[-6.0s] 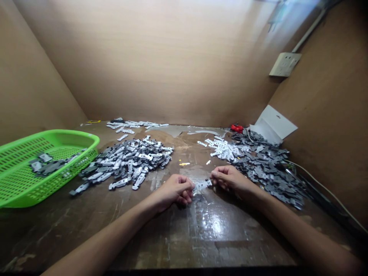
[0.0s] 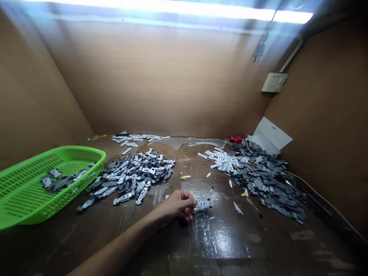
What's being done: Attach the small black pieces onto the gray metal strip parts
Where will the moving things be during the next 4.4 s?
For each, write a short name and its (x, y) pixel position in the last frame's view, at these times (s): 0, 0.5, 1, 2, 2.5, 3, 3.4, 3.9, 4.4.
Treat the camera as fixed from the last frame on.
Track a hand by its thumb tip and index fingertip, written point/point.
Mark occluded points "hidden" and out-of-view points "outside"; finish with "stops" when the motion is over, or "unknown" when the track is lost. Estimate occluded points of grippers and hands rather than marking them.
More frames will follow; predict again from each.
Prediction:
gray metal strip: (202, 205) (202, 205) (201, 206) (197, 198) (195, 196) (194, 196) (193, 194) (193, 194) (197, 193)
red bowl of black pieces: hidden hidden (245, 184) (207, 159) stops
left hand: (198, 203)/(195, 206) (197, 202)/(195, 206) (196, 204)/(194, 208) (192, 198)/(190, 203) (190, 194)/(188, 200) stops

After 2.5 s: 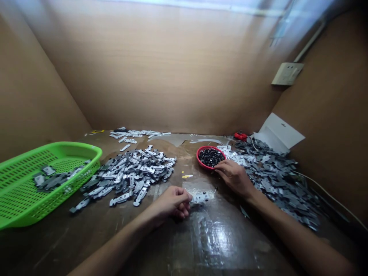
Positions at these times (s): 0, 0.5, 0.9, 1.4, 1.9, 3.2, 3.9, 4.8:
left hand: (193, 196)/(190, 202) (193, 199)/(193, 206) (193, 199)/(193, 205) (192, 197)/(192, 204) (195, 197)/(192, 203) (197, 199)/(193, 205) (196, 195)/(193, 202) (202, 199)/(199, 198)
right hand: (217, 172)/(213, 169) (207, 195)/(203, 194) (202, 203)/(196, 201) (202, 204)/(195, 201) (245, 166)/(237, 166) (209, 191)/(209, 192) (210, 190)/(208, 188) (206, 195)/(211, 205)

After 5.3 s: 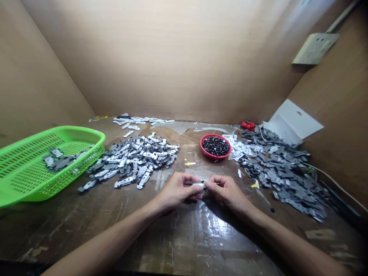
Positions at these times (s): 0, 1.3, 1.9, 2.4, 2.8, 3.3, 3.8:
left hand: (204, 187)/(204, 186) (207, 188)/(206, 186) (206, 186)/(204, 184) (207, 189)/(205, 188) (206, 184)/(203, 181) (208, 189)/(204, 186) (170, 159)/(167, 147)
right hand: (207, 181)/(212, 192) (208, 180)/(206, 185) (208, 185)/(209, 192) (209, 185)/(209, 190) (212, 178)/(210, 185) (209, 184)/(208, 190) (230, 165)/(225, 160)

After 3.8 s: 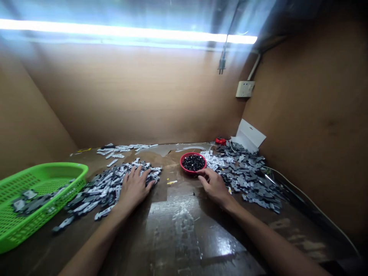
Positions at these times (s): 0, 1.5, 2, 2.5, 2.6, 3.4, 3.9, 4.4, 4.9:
gray metal strip: hidden (190, 190) (172, 176) (170, 174) (170, 174) (172, 177) (172, 176) (173, 175) (186, 189)
left hand: (152, 181)/(149, 171) (186, 197)/(184, 198) (170, 181)/(167, 183) (168, 179)/(166, 181) (167, 179)/(166, 181) (170, 180)/(167, 183) (169, 180)/(167, 183) (171, 180)/(169, 183) (181, 190)/(179, 196)
right hand: (202, 177)/(198, 174) (188, 193)/(191, 192) (192, 193)/(186, 190) (216, 174)/(211, 173) (218, 170)/(212, 169) (180, 160)/(183, 160) (182, 150)/(187, 156) (196, 176)/(199, 180) (214, 161)/(211, 167)

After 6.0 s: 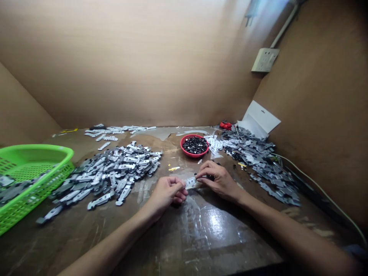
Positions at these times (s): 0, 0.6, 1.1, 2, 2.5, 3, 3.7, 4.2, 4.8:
white slotted strip: hidden hidden hidden hidden hidden hidden hidden (216, 160) (203, 171)
left hand: (187, 182)/(186, 188) (186, 182)/(185, 188) (187, 182)/(185, 188) (190, 188)/(187, 196) stops
right hand: (201, 179)/(198, 179) (204, 179)/(201, 176) (227, 163)/(223, 163) (213, 171)/(211, 171) (195, 191)/(191, 190) (197, 186)/(193, 185) (219, 150)/(217, 151) (217, 160)/(215, 155) (212, 169)/(209, 167)

